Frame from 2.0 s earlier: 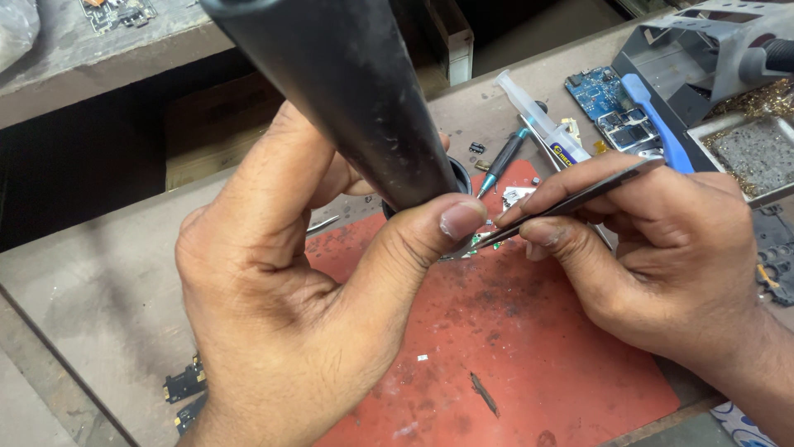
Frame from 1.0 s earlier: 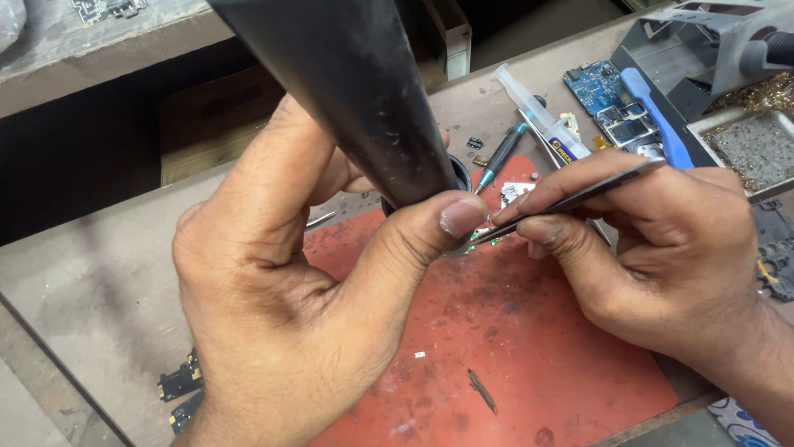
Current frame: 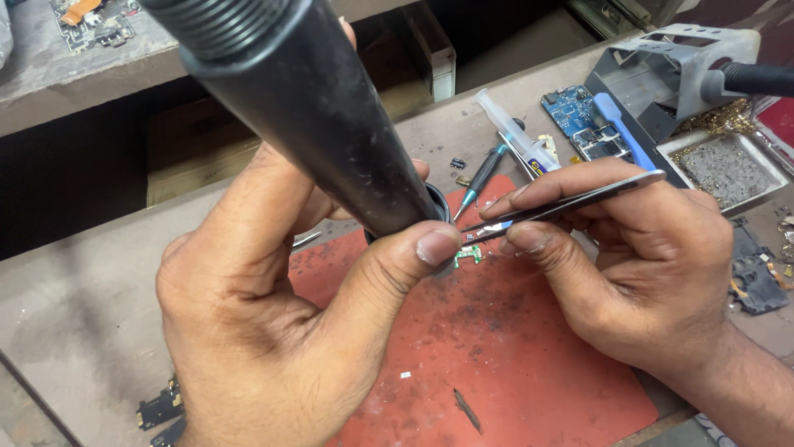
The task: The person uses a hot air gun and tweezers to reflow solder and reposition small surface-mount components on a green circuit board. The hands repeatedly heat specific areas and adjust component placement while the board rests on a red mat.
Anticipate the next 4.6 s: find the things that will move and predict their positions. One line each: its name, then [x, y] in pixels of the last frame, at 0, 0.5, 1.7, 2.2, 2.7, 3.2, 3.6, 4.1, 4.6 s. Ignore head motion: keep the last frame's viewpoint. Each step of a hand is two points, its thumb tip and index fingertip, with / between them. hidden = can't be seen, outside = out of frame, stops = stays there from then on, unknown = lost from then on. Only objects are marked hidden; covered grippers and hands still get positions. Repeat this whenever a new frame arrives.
black hot air gun: [320, 122] [304, 104] [286, 107] [283, 111] [284, 110] [287, 114] [293, 112] [289, 113] [197, 97]
metal tweezers: [562, 205] [555, 210] [555, 215] [541, 228] [540, 224] [541, 227] [545, 231] [557, 220] [600, 159]
left hand: [445, 224]/[370, 86] [444, 226]/[339, 48] [427, 227]/[329, 68] [433, 231]/[340, 80] [435, 228]/[336, 78] [431, 228]/[333, 76] [436, 229]/[336, 78] [434, 228]/[330, 77] [385, 196]/[266, 51]
right hand: [523, 221]/[522, 192] [524, 231]/[520, 198] [530, 229]/[525, 202] [517, 241]/[511, 219] [515, 239]/[508, 218] [513, 242]/[510, 224] [518, 244]/[515, 228] [523, 233]/[515, 217] [575, 169]/[581, 131]

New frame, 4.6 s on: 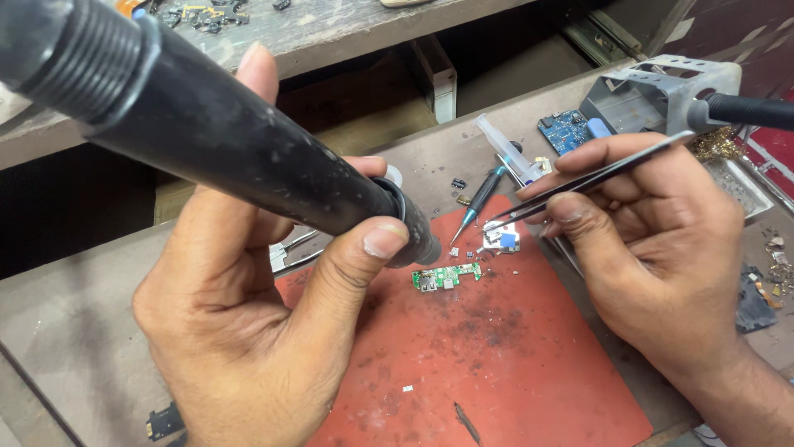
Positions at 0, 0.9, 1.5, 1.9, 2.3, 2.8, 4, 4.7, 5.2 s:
black hot air gun: [223, 139] [269, 143] [294, 149] [287, 142] [284, 142] [280, 141] [295, 139] [290, 142] [288, 143]
metal tweezers: [588, 181] [570, 193] [572, 194] [570, 196] [563, 200] [563, 200] [561, 209] [567, 208] [590, 199]
tiny gray surface-mount component: [470, 253] [470, 253] [470, 253] [470, 253] [470, 253] [470, 253] [454, 258] [465, 255] [463, 256]
left hand: [384, 220]/[282, 98] [420, 224]/[300, 84] [427, 236]/[339, 115] [422, 234]/[321, 102] [421, 234]/[317, 99] [425, 232]/[316, 95] [420, 238]/[325, 109] stops
right hand: [565, 191]/[570, 156] [555, 205]/[554, 180] [556, 209]/[556, 182] [553, 210]/[555, 185] [548, 219]/[547, 190] [549, 219]/[548, 191] [546, 225]/[543, 197] [537, 221]/[548, 193] [553, 217]/[560, 188]

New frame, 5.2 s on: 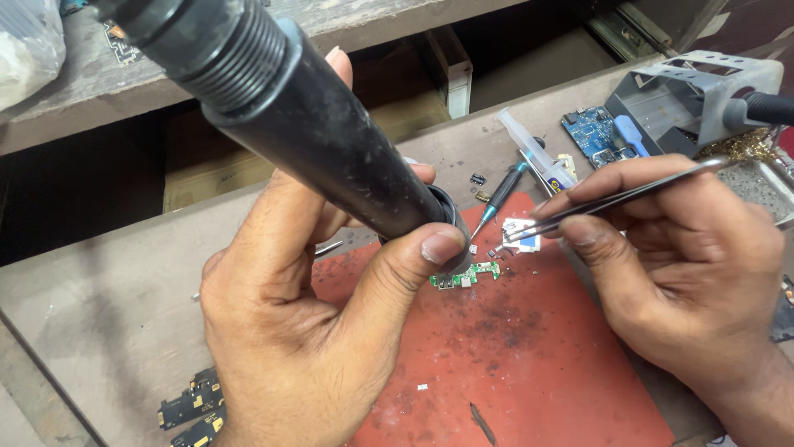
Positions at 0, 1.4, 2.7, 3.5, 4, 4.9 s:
metal tweezers: [615, 199] [587, 200] [578, 212] [563, 223] [561, 226] [575, 221]
tiny gray surface-mount component: [493, 253] [491, 253] [476, 261] [465, 266] stops
left hand: [450, 231]/[356, 94] [451, 233]/[356, 94] [453, 234]/[366, 103] [438, 225]/[334, 81] [437, 226]/[336, 87] [436, 227]/[344, 90]
right hand: [576, 216]/[584, 186] [566, 221]/[563, 179] [555, 233]/[554, 198] [539, 251]/[534, 216] [538, 250]/[533, 215] [549, 239]/[551, 208]

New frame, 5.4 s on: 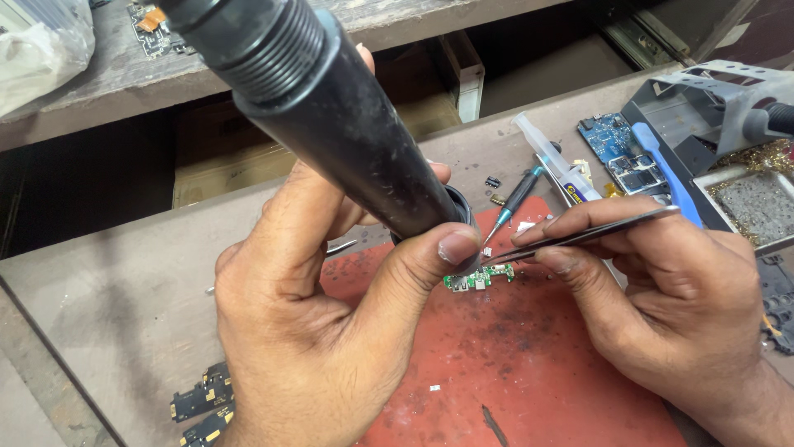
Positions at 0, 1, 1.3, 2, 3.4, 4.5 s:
right hand: [551, 254]/[551, 223] [549, 255]/[549, 224] [552, 254]/[555, 219] [546, 263]/[546, 233] [539, 266]/[538, 236] [542, 266]/[540, 237]

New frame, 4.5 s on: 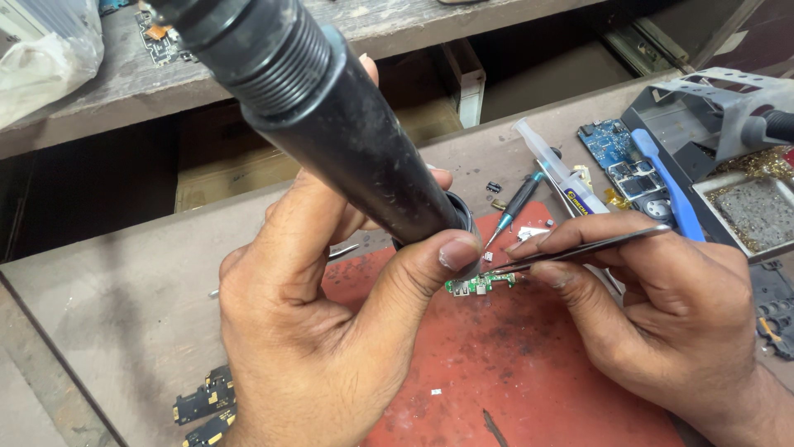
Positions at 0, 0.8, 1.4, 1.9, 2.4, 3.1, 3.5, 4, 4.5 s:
black hot air gun: [345, 137] [352, 151] [351, 150] [353, 149] [356, 149] [358, 160] [355, 157] [338, 157] [308, 162]
metal tweezers: [577, 250] [587, 247] [583, 248] [582, 249] [583, 248] [600, 237] [596, 237] [598, 232] [602, 233]
left hand: [461, 236]/[385, 111] [473, 245]/[405, 129] [471, 245]/[397, 127] [471, 242]/[403, 130] [476, 246]/[413, 134] [476, 246]/[401, 124] [475, 251]/[414, 141] [475, 252]/[374, 110] [446, 246]/[367, 136]
right hand: [543, 269]/[541, 240] [556, 266]/[557, 233] [549, 267]/[547, 234] [546, 269]/[544, 236] [548, 269]/[546, 236] [564, 251]/[568, 223] [567, 251]/[570, 220] [576, 252]/[577, 220] [572, 251]/[579, 219]

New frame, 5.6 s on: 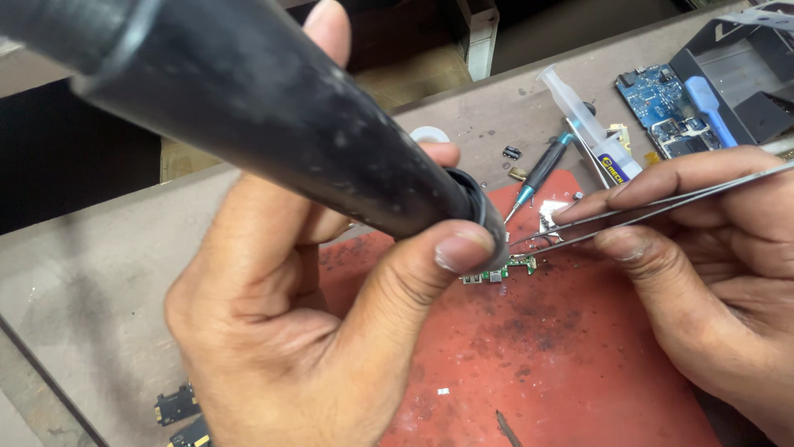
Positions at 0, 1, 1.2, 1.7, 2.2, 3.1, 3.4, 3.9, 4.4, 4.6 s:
black hot air gun: [275, 119] [276, 112] [278, 112] [287, 116] [288, 119] [285, 123] [289, 124] stops
metal tweezers: [648, 209] [645, 216] [645, 215] [642, 218] [641, 221] stops
left hand: [470, 221]/[366, 95] [461, 217]/[352, 70] [465, 216]/[355, 72] [472, 225]/[370, 82] [468, 224]/[358, 74] [465, 229]/[379, 102] [468, 228]/[382, 102] [468, 232]/[390, 109] [462, 228]/[383, 104] [462, 228]/[383, 108]
right hand: [614, 224]/[636, 181] [604, 233]/[617, 198] [600, 233]/[613, 197] [599, 235]/[609, 199] [598, 241]/[613, 202] [601, 244]/[616, 206] [599, 247]/[614, 209] stops

